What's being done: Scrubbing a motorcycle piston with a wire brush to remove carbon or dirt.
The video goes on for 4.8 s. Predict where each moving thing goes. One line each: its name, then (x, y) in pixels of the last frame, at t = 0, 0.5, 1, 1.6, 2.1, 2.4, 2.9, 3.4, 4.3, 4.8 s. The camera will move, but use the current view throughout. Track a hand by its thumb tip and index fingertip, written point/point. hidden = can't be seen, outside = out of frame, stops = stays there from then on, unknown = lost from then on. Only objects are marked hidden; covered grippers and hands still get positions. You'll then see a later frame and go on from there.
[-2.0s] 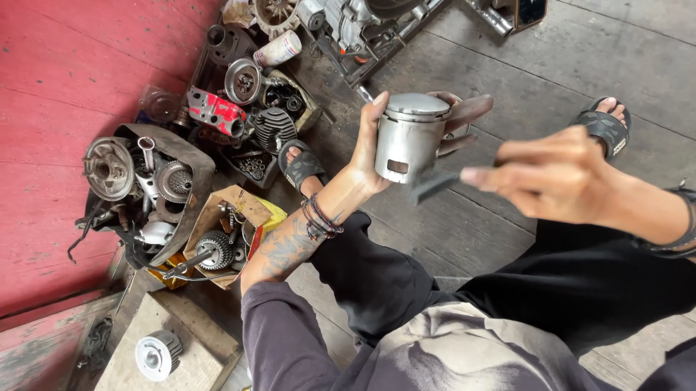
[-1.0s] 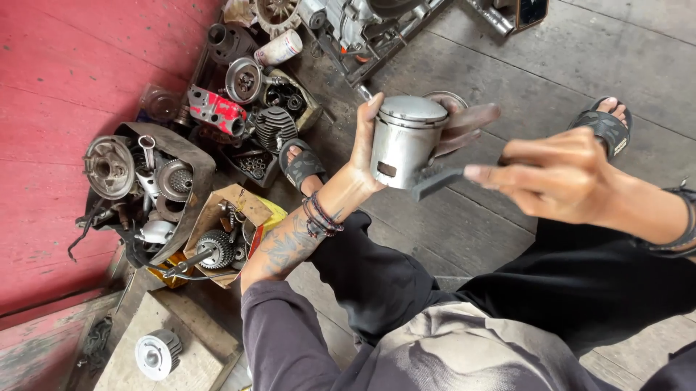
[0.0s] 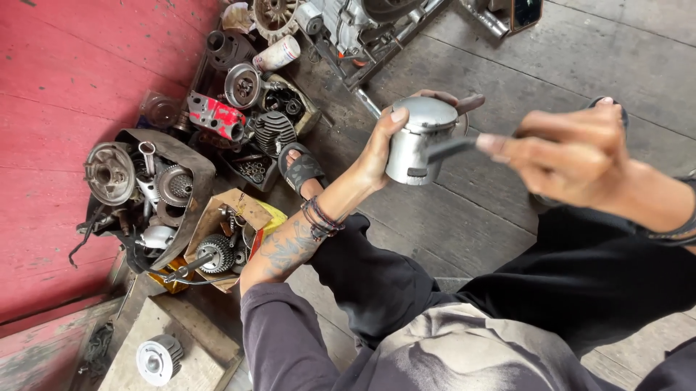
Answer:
silver motorcycle piston: (420, 141) (408, 133) (388, 104) (404, 81) (422, 84) (438, 96) (428, 91) (421, 83) (425, 91) (438, 96)
dark-handled wire brush: (509, 141) (522, 125) (567, 67) (529, 83) (520, 107) (500, 114) (500, 120) (516, 116) (508, 132) (511, 126)
left hand: (406, 115)/(451, 101) (384, 96)/(444, 90) (352, 69)/(431, 61) (367, 68)/(406, 71) (405, 87)/(414, 79) (437, 113)/(421, 74) (432, 109)/(411, 66) (419, 97)/(403, 59) (428, 104)/(411, 62) (443, 121)/(425, 62)
right hand: (501, 135)/(486, 144) (521, 116)/(500, 129) (559, 68)/(567, 39) (536, 95)/(529, 60) (534, 102)/(511, 95) (504, 118)/(494, 100) (509, 128)/(494, 113) (527, 122)/(518, 102) (514, 130)/(504, 115) (493, 129)/(486, 130)

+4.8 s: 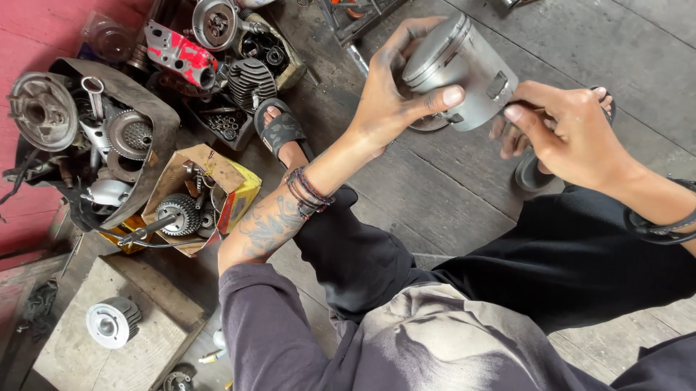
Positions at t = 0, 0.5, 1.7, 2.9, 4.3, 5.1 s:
silver motorcycle piston: (462, 72) (458, 72) (438, 122) (424, 103) (442, 138) (433, 127)
dark-handled wire brush: (531, 115) (532, 122) (557, 137) (531, 140) (498, 157) (490, 143)
left hand: (465, 102)/(452, 27) (458, 107)/(447, 22) (452, 167)/(452, 90) (422, 89)/(437, 68) (433, 109)/(449, 105) (415, 107)/(439, 89)
right hand: (510, 116)/(502, 116) (526, 121)/(506, 121) (544, 145)/(556, 124) (571, 142)/(536, 137) (511, 157)/(487, 143) (506, 148)/(497, 132)

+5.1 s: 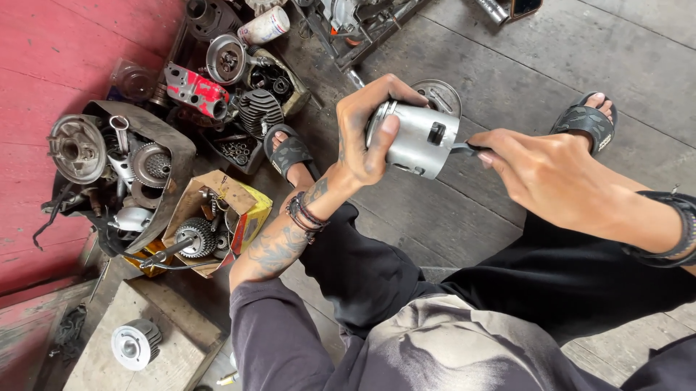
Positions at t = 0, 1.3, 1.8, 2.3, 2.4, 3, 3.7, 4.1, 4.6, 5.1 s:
silver motorcycle piston: (416, 139) (434, 140) (433, 138) (423, 129) (429, 137) (394, 122) (413, 117) (450, 147) stops
dark-handled wire brush: (478, 151) (503, 142) (486, 161) (503, 162) (484, 152) (512, 157) (550, 161) (543, 200) (531, 206) (533, 203)
left hand: (397, 122)/(421, 105) (433, 106)/(435, 117) (432, 118)/(430, 113) (415, 104)/(421, 99) (423, 112)/(427, 106) (366, 93)/(407, 91) (384, 73)/(425, 88) (450, 133)/(477, 112) (451, 123)/(462, 125) (447, 126)/(458, 128)
right hand: (494, 156)/(484, 141) (512, 142)/(496, 132) (495, 169)/(486, 156) (526, 158)/(498, 148) (491, 159)/(491, 148) (531, 170)/(498, 160) (595, 185)/(595, 163) (549, 219)/(548, 200) (537, 223)/(541, 212) (533, 215)/(535, 204)

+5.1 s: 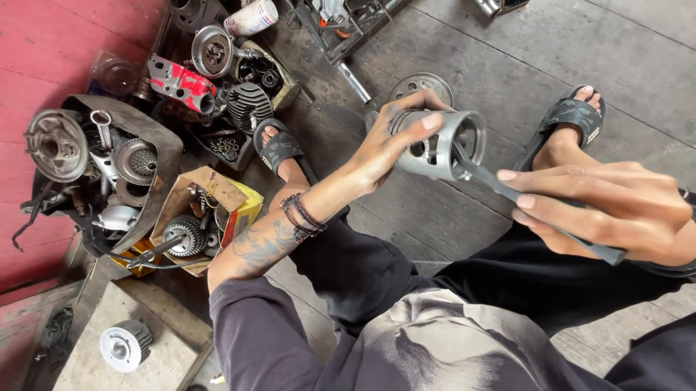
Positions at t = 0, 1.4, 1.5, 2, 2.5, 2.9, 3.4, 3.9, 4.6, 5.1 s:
silver motorcycle piston: (438, 143) (441, 158) (438, 155) (437, 181) (436, 166) (432, 156) (430, 137) (433, 144) (428, 151) (426, 145)
dark-handled wire brush: (524, 200) (558, 208) (557, 214) (524, 224) (563, 213) (558, 200) (560, 148) (549, 134) (554, 159) (568, 164)
left hand: (438, 123)/(449, 124) (446, 149)/(456, 140) (439, 143)/(449, 140) (446, 126)/(456, 169) (442, 159)/(458, 152) (439, 154)/(448, 136) (432, 137)/(444, 108) (455, 172)/(441, 118) (442, 181)/(440, 116) (439, 161)/(439, 107)
right hand: (525, 212)/(527, 202) (558, 255)/(552, 209) (561, 261)/(559, 219) (523, 244)/(506, 228) (597, 257)/(591, 232) (546, 214)/(528, 187) (573, 147)/(594, 129) (532, 131)/(532, 122) (529, 173)/(532, 161) (546, 182)/(544, 167)

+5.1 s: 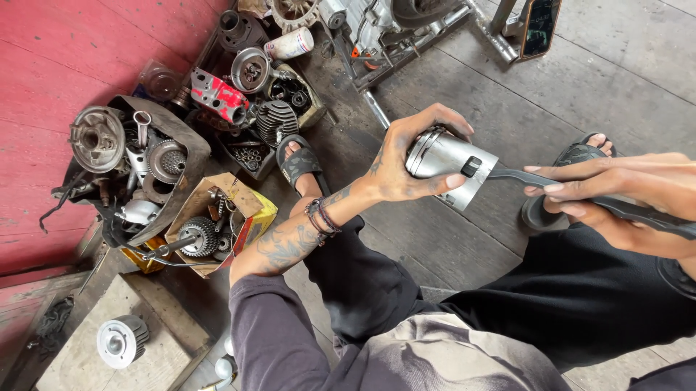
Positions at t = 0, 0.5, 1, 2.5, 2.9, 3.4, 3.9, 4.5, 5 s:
silver motorcycle piston: (451, 166) (450, 162) (442, 154) (394, 119) (423, 138) (446, 120) (465, 66) (480, 164) (455, 178)
dark-handled wire brush: (582, 195) (540, 201) (573, 201) (554, 90) (514, 129) (538, 138) (614, 110) (572, 166) (553, 166)
left hand: (462, 182)/(467, 133) (456, 145)/(471, 135) (450, 133)/(463, 131) (365, 111)/(394, 94) (400, 121)/(448, 130) (437, 110)/(449, 110) (452, 44)/(462, 28) (455, 132)/(499, 120) (429, 147)/(474, 136)
right hand: (561, 211)/(559, 196) (532, 217)/(530, 190) (561, 216)/(558, 210) (566, 111)/(562, 103) (517, 135)/(506, 125) (522, 146)/(550, 151) (616, 109)/(618, 109) (567, 163)/(559, 154) (542, 163)/(537, 168)

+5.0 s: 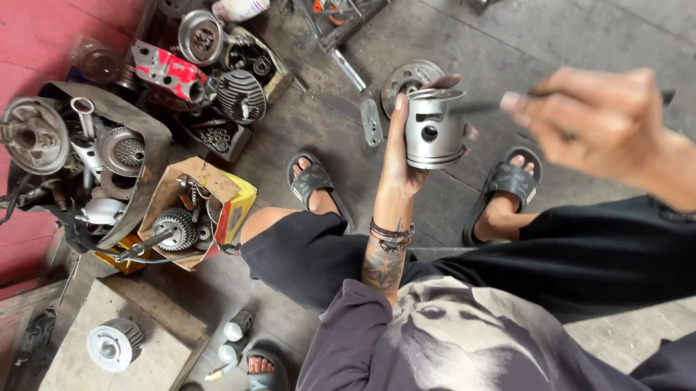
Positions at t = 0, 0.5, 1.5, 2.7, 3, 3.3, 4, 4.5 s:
silver motorcycle piston: (435, 128) (435, 134) (442, 128) (477, 120) (468, 146) (448, 130) (443, 135) (425, 139)
dark-handled wire brush: (538, 101) (540, 110) (535, 113) (555, 100) (536, 129) (562, 83) (534, 144) (549, 101)
left hand: (403, 97)/(452, 78) (400, 96)/(467, 84) (413, 99)/(451, 82) (430, 110)/(461, 102) (436, 118)/(474, 106) (397, 114)/(453, 77) (422, 122)/(451, 85) (383, 111)/(446, 82)
right hand: (526, 98)/(521, 105) (519, 110)/(521, 118) (528, 107)/(515, 115) (514, 151)/(532, 79) (517, 167)/(498, 102) (548, 79)/(552, 59) (499, 151)/(528, 168) (553, 109)/(552, 94)

